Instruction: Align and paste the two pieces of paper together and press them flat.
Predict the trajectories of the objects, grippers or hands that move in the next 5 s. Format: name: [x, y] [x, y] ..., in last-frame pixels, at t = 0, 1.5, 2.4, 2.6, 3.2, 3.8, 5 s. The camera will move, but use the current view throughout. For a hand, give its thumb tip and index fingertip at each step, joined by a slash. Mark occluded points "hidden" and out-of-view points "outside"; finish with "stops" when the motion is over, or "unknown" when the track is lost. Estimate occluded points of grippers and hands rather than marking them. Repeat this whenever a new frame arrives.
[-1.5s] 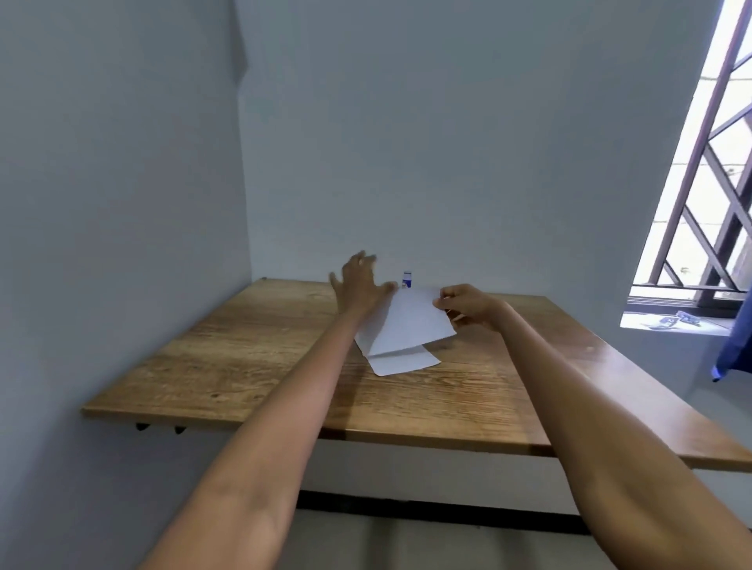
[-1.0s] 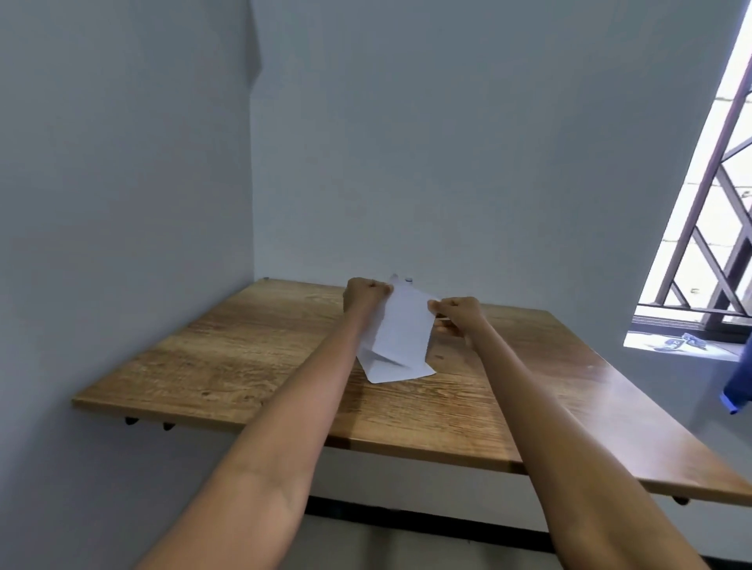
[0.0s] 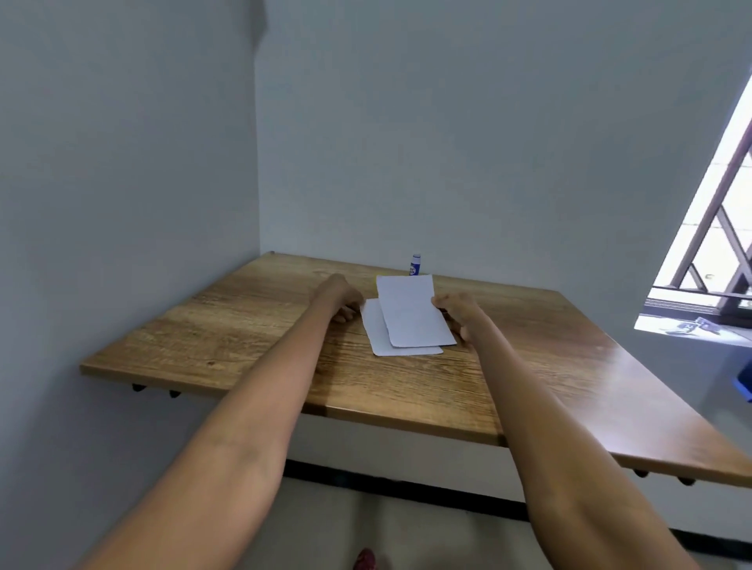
white paper sheet: [414, 313] [389, 290] [391, 292] [393, 290] [391, 291] [393, 301] [379, 302]
left hand: [360, 307]/[356, 304] [360, 258]/[359, 263] [363, 257]/[362, 261] [365, 263]/[365, 264] [364, 269]/[365, 269] [370, 273]/[376, 268] [371, 263]/[371, 264]
right hand: [432, 302]/[428, 304] [412, 276]/[407, 282] [413, 277]/[409, 280] [416, 276]/[412, 278] [411, 274]/[413, 274] [416, 278]/[419, 270] [399, 273]/[400, 283]

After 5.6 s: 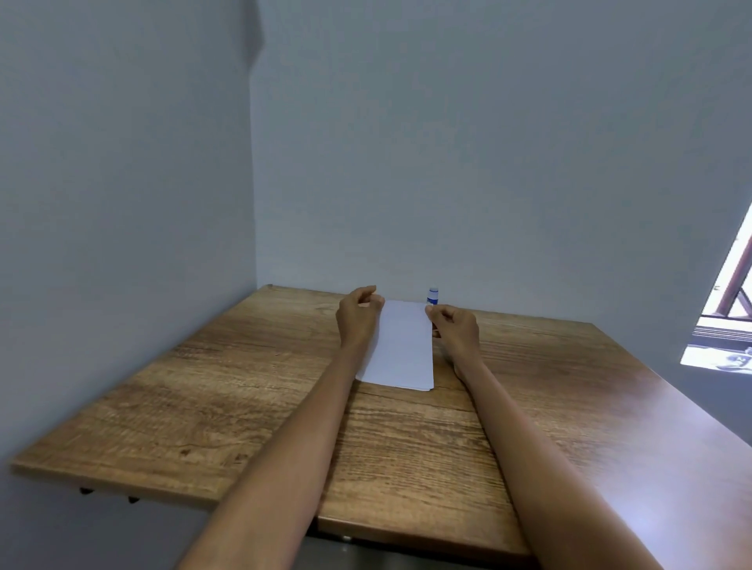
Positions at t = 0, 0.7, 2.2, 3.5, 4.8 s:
left hand: [381, 297]/[374, 288] [378, 296]/[377, 295] [410, 307]/[411, 308] [411, 312]/[414, 313] [410, 310]/[409, 316]
right hand: [428, 307]/[423, 319] [414, 318]/[413, 318] [421, 312]/[419, 308] [425, 309]/[422, 322] [425, 307]/[430, 331]

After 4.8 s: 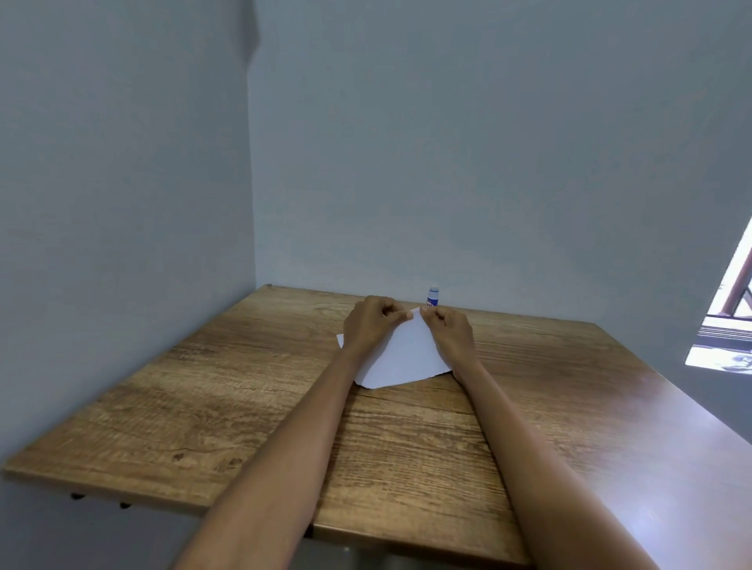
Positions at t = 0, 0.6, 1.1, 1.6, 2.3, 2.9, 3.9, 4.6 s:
white paper sheet: [403, 354] [413, 336] [416, 338] [426, 331] [412, 332] [410, 333] [421, 321] [426, 346]
left hand: [410, 310]/[408, 317] [389, 306]/[387, 303] [399, 315]/[386, 315] [392, 314]/[377, 317] [394, 306]/[390, 307] [387, 301]/[389, 302] [394, 309]/[394, 313] [399, 315]/[398, 320]
right hand: [424, 307]/[430, 332] [453, 300]/[444, 312] [451, 298]/[442, 304] [475, 297]/[465, 304] [454, 297]/[445, 303] [451, 297]/[437, 319] [474, 296]/[462, 317] [435, 298]/[438, 321]

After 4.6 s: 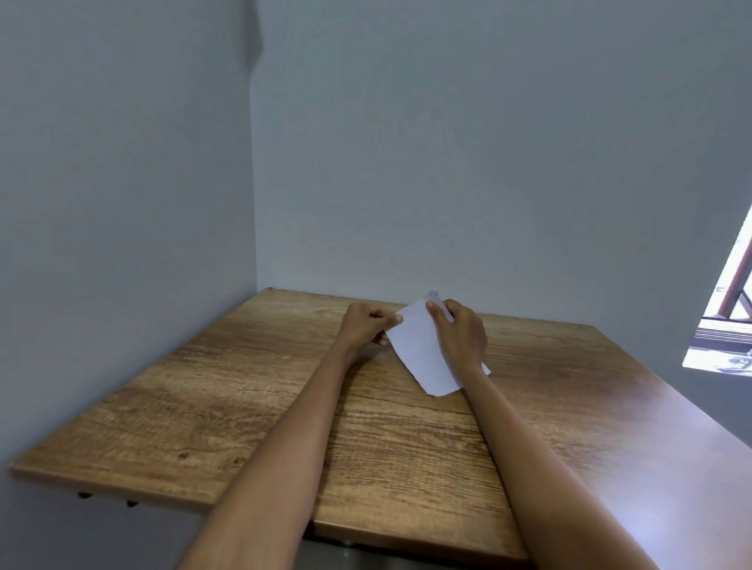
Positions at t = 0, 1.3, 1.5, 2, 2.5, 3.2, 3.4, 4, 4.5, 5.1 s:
white paper sheet: [425, 348] [411, 343] [414, 342] [413, 364] [435, 347] [420, 332] [412, 324] [432, 323] [526, 332] [529, 355]
left hand: [399, 317]/[397, 322] [392, 289]/[381, 319] [398, 300]/[384, 322] [414, 319]/[401, 337] [400, 327]/[401, 333] [382, 302]/[387, 311] [369, 291]/[367, 314] [401, 312]/[393, 313] [470, 309]/[467, 311] [481, 348]/[485, 345]
right hand: [434, 301]/[437, 324] [445, 295]/[429, 312] [448, 295]/[441, 303] [419, 306]/[420, 312] [470, 302]/[466, 308] [467, 303]/[462, 310] [458, 300]/[454, 310] [483, 305]/[478, 317] [579, 311]/[570, 330] [570, 337]/[574, 351]

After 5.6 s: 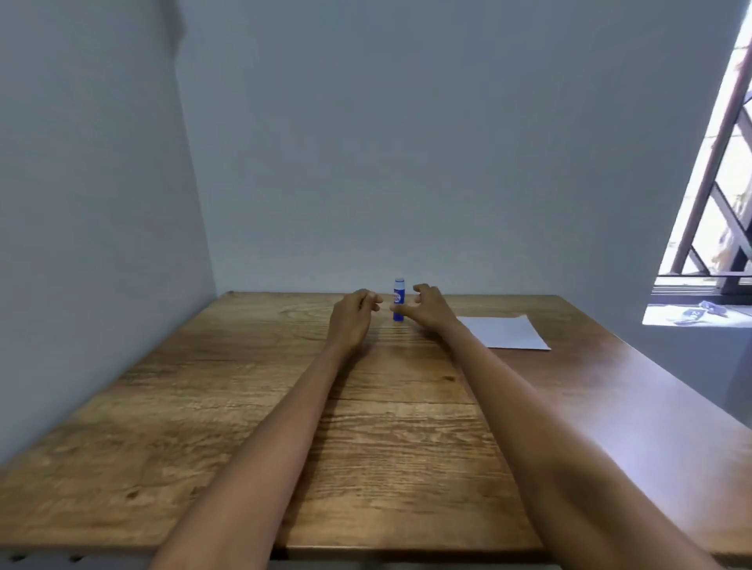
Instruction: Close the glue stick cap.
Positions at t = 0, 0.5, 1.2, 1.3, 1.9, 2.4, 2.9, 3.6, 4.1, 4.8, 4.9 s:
blue glue stick: [398, 300] [394, 291] [354, 284] [353, 288] [359, 284] [356, 282] [360, 283] [360, 286] [363, 289] [359, 287] [355, 286]
left hand: [369, 293]/[380, 304] [379, 297]/[375, 286] [365, 279]/[375, 288] [361, 277]/[373, 281] [369, 279]/[378, 287] [368, 279]/[377, 286] [371, 281]/[381, 284] [372, 283]/[381, 282] [376, 284]/[386, 284] [373, 282]/[381, 280] [369, 281]/[377, 278]
right hand: [389, 309]/[414, 289] [392, 294]/[400, 295] [363, 299]/[350, 307] [364, 298]/[348, 308] [352, 303]/[350, 294] [348, 304]/[366, 305] [348, 303]/[361, 298] [349, 304]/[355, 301] [352, 306]/[362, 304] [353, 302]/[356, 299] [355, 300]/[348, 298]

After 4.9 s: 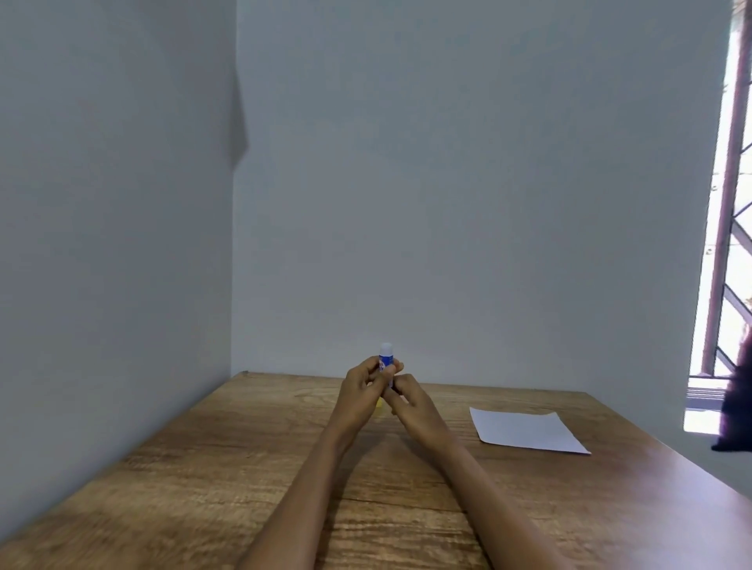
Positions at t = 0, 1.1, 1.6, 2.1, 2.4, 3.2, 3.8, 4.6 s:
left hand: [394, 365]/[403, 362] [386, 362]/[393, 360] [389, 364]/[396, 362] [389, 364]/[395, 360] [393, 365]/[402, 367] [386, 365]/[393, 365] [384, 364]/[392, 366] [379, 365]/[387, 365]
right hand: [379, 385]/[371, 382] [376, 390]/[366, 384] [375, 388]/[366, 386] [373, 390]/[370, 387] [374, 391]/[390, 396] [374, 390]/[363, 392] stops

